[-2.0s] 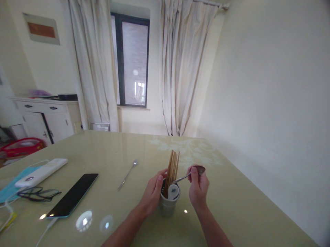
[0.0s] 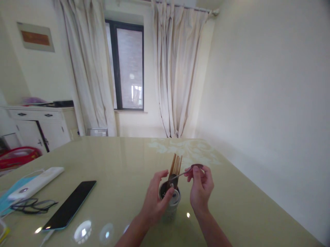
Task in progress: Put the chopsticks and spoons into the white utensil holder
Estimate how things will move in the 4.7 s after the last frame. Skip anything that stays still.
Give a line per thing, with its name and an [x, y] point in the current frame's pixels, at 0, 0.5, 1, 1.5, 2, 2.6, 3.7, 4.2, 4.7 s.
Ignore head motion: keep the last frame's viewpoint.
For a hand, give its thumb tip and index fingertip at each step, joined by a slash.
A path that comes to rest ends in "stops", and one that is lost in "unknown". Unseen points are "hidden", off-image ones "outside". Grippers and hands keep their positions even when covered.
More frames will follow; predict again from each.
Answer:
white utensil holder: [171, 204] [171, 203] [171, 204] [171, 202] [170, 201] [168, 203] [177, 184] [199, 169] [202, 168]
slim metal spoon: [183, 173] [171, 174] [168, 170] [168, 170] [168, 170] [164, 174] [199, 151] stops
left hand: [171, 186]/[168, 173] [172, 189]/[171, 174] [173, 186]/[169, 171] [168, 183]/[171, 179] [167, 185]/[163, 168] [162, 176]/[162, 168] [160, 174]/[157, 167] [162, 175]/[160, 170] [165, 178]/[163, 172]
right hand: [194, 165]/[193, 168] [174, 172]/[174, 170] [176, 170]/[179, 168] [177, 171]/[168, 171] [175, 170]/[165, 174] [173, 173]/[166, 180] [176, 187]/[176, 170] [196, 168]/[202, 160] [196, 167]/[206, 160]

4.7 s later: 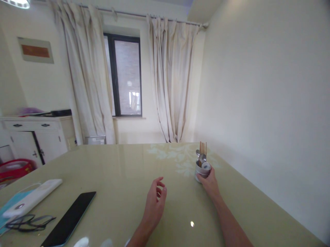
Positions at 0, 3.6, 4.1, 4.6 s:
white utensil holder: [202, 173] [202, 173] [202, 173] [189, 179]
right hand: [196, 172]/[205, 164] [176, 180]/[167, 186] [191, 173]/[184, 175] unknown

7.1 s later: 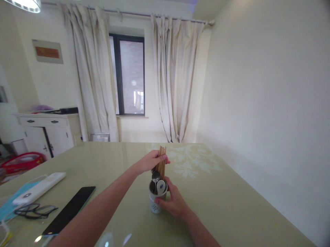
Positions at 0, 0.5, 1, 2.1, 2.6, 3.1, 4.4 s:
white utensil holder: [157, 198] [157, 198] [157, 198] [159, 194] [161, 190] [161, 190] [159, 192]
bundle of wooden chopsticks: [161, 163] [140, 140] [123, 186] [125, 188] [130, 181] [131, 176] [127, 178]
left hand: [169, 155]/[167, 162] [132, 123]/[135, 126] [136, 165]/[129, 166] [131, 203]/[130, 188] [137, 200]/[137, 188] [144, 200]/[141, 183] [133, 197]/[132, 193]
right hand: [155, 201]/[157, 180] [155, 201]/[157, 177] [155, 201]/[158, 178] [157, 197]/[162, 173] [159, 189]/[165, 173] [159, 190]/[164, 173] [157, 194]/[161, 175]

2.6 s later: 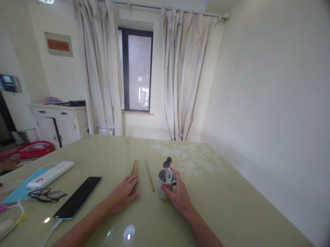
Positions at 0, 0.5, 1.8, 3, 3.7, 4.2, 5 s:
white utensil holder: [166, 185] [165, 185] [164, 188] [162, 189] [159, 195] stops
bundle of wooden chopsticks: [134, 175] [136, 170] [132, 172] [127, 179] stops
large metal spoon: [166, 167] [166, 167] [166, 167] [121, 171] [115, 176] stops
slim metal spoon: [169, 162] [169, 162] [169, 162] [169, 162] [158, 170] [118, 171] [125, 171]
white ceramic spoon: [169, 176] [169, 176] [169, 176] [169, 176] [169, 176] [169, 176] [158, 183]
left hand: [141, 193]/[140, 182] [147, 193]/[145, 177] [137, 190]/[136, 187] [120, 169]/[120, 167] [157, 176]/[161, 171] [123, 164]/[124, 162] [160, 176]/[162, 175]
right hand: [163, 185]/[169, 170] [163, 185]/[169, 169] [161, 190]/[166, 171] [160, 194]/[165, 173] [157, 199]/[161, 174] [158, 198]/[162, 175] [155, 202]/[159, 176]

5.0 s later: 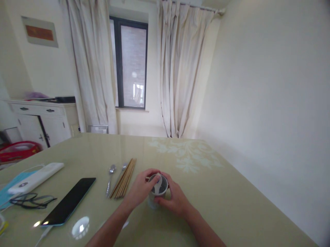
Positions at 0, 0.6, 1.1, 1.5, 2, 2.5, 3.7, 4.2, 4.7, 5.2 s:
white utensil holder: [157, 193] [158, 190] [155, 185] [140, 171] stops
white ceramic spoon: [158, 183] [109, 169] [116, 171] [115, 170] [114, 174] stops
left hand: [158, 175]/[160, 173] [113, 160]/[113, 157] [115, 168]/[116, 167] [117, 165]/[119, 165] [155, 182]/[154, 179] [156, 180]/[160, 184] [160, 196]/[163, 204] [161, 190]/[161, 177] [160, 191]/[165, 190] [150, 179]/[149, 178]
right hand: [154, 201]/[157, 174] [156, 196]/[161, 172] [154, 189]/[158, 175] [140, 173]/[145, 163] [162, 174]/[162, 171] [154, 180]/[151, 178] [154, 183]/[142, 195] [155, 189]/[150, 174] [141, 206]/[140, 185] [152, 184]/[153, 174]

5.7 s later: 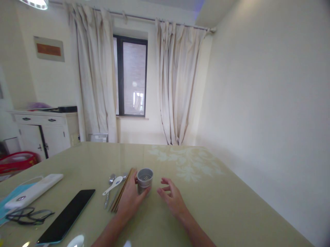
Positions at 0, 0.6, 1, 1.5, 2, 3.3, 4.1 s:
white utensil holder: [145, 181] [168, 193] [168, 195] [167, 196] [167, 198] hidden [168, 205]
single wooden chopstick: hidden hidden hidden [144, 185] [170, 181] [172, 181] [169, 180]
left hand: [148, 187]/[139, 171] [130, 187]/[131, 188] [131, 190]/[133, 192] [136, 192]/[139, 191] [153, 201]/[160, 192] unknown
right hand: [157, 188]/[160, 180] [164, 201]/[165, 183] [167, 209]/[164, 186] [170, 205]/[167, 176] [169, 187]/[165, 183] [170, 178]/[166, 183] [173, 175]/[168, 183]

